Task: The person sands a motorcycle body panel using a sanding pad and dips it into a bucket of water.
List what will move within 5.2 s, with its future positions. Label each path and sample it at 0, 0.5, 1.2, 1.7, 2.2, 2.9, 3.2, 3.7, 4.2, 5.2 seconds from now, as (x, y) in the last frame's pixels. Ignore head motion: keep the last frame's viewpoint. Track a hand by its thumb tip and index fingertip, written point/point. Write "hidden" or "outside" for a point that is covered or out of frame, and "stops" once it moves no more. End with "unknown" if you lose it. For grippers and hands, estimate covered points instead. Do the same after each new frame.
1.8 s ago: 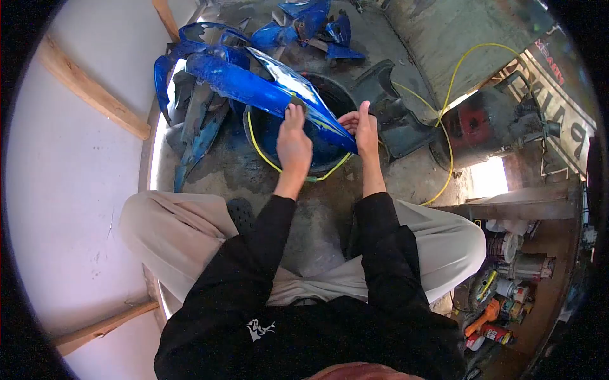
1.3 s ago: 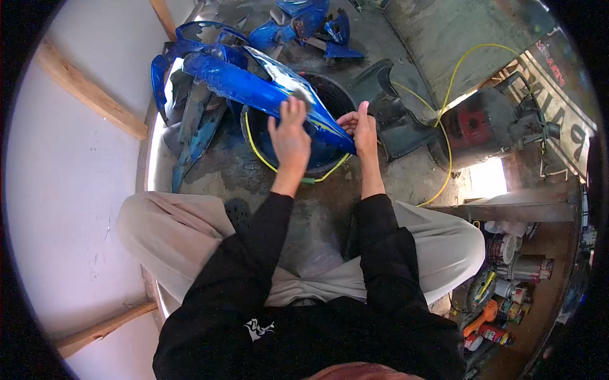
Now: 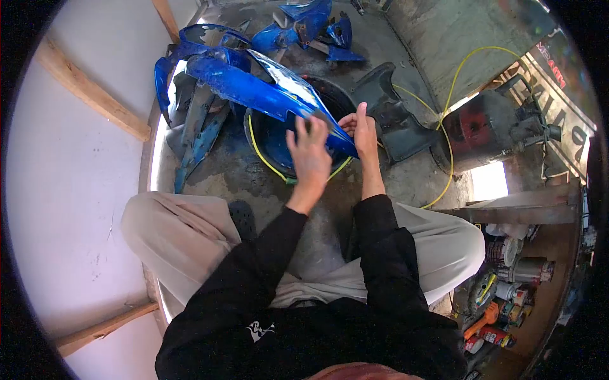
grey sanding pad: (318, 121) (303, 114) (315, 126) (316, 127) (326, 127) (288, 104) (324, 121) (325, 124) (303, 116) (296, 112)
left hand: (317, 141)/(323, 118) (306, 134)/(307, 111) (318, 144)/(325, 120) (318, 146)/(320, 123) (325, 146)/(331, 122) (293, 122)/(295, 99) (327, 141)/(331, 118) (326, 146)/(329, 122) (309, 131)/(310, 111) (286, 115)/(294, 109)

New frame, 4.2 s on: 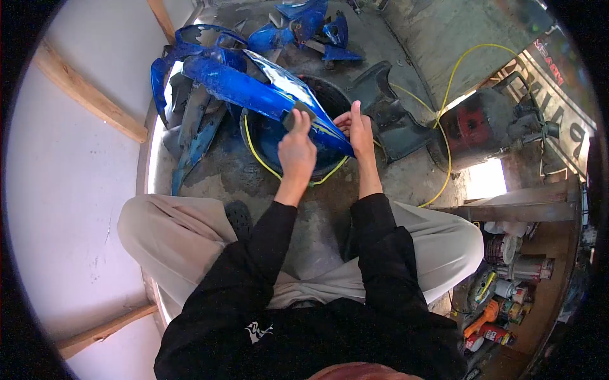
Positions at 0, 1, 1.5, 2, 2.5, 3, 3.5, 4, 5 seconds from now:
long blue and white motorcycle side panel: (265, 92) (265, 92) (264, 92) (269, 95) (266, 96) (266, 89) (276, 84) (282, 83) (306, 35)
grey sanding pad: (299, 116) (291, 112) (298, 118) (290, 131) (289, 130) (274, 116) (271, 103) (254, 107) (306, 87)
left hand: (305, 131)/(306, 110) (282, 115)/(290, 109) (285, 116)/(293, 113) (289, 127)/(276, 107) (289, 128)/(283, 119) (274, 115)/(268, 105) (274, 100)/(271, 90) (248, 102)/(243, 95) (325, 82)/(326, 77)
right hand: (358, 98)/(335, 119) (351, 99)/(335, 119) (351, 99)/(336, 119) (347, 107)/(343, 121) (329, 125)/(331, 137) (334, 117)/(329, 133) (351, 116)/(344, 132) (379, 123)/(368, 139) (335, 121)/(318, 128)

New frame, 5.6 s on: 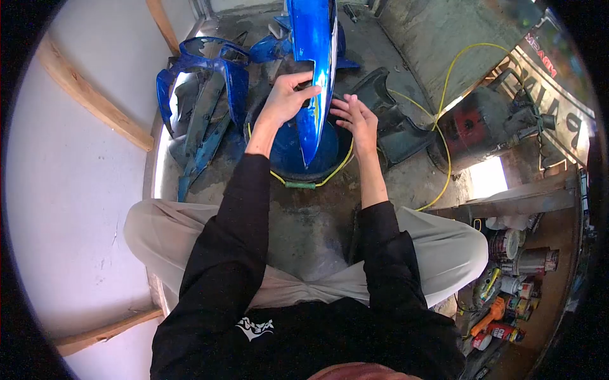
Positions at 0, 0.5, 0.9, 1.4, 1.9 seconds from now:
long blue and white motorcycle side panel: (314, 43) (352, 70) (377, 101) (379, 104) (385, 118)
left hand: (321, 87)/(326, 74) (337, 131)/(342, 117) (319, 129)/(331, 118) (306, 131)/(317, 122) (311, 124)/(322, 115)
right hand: (354, 92)/(342, 95) (363, 92)/(350, 90) (360, 113)/(345, 108) (339, 120)/(347, 114) (345, 122)/(340, 134)

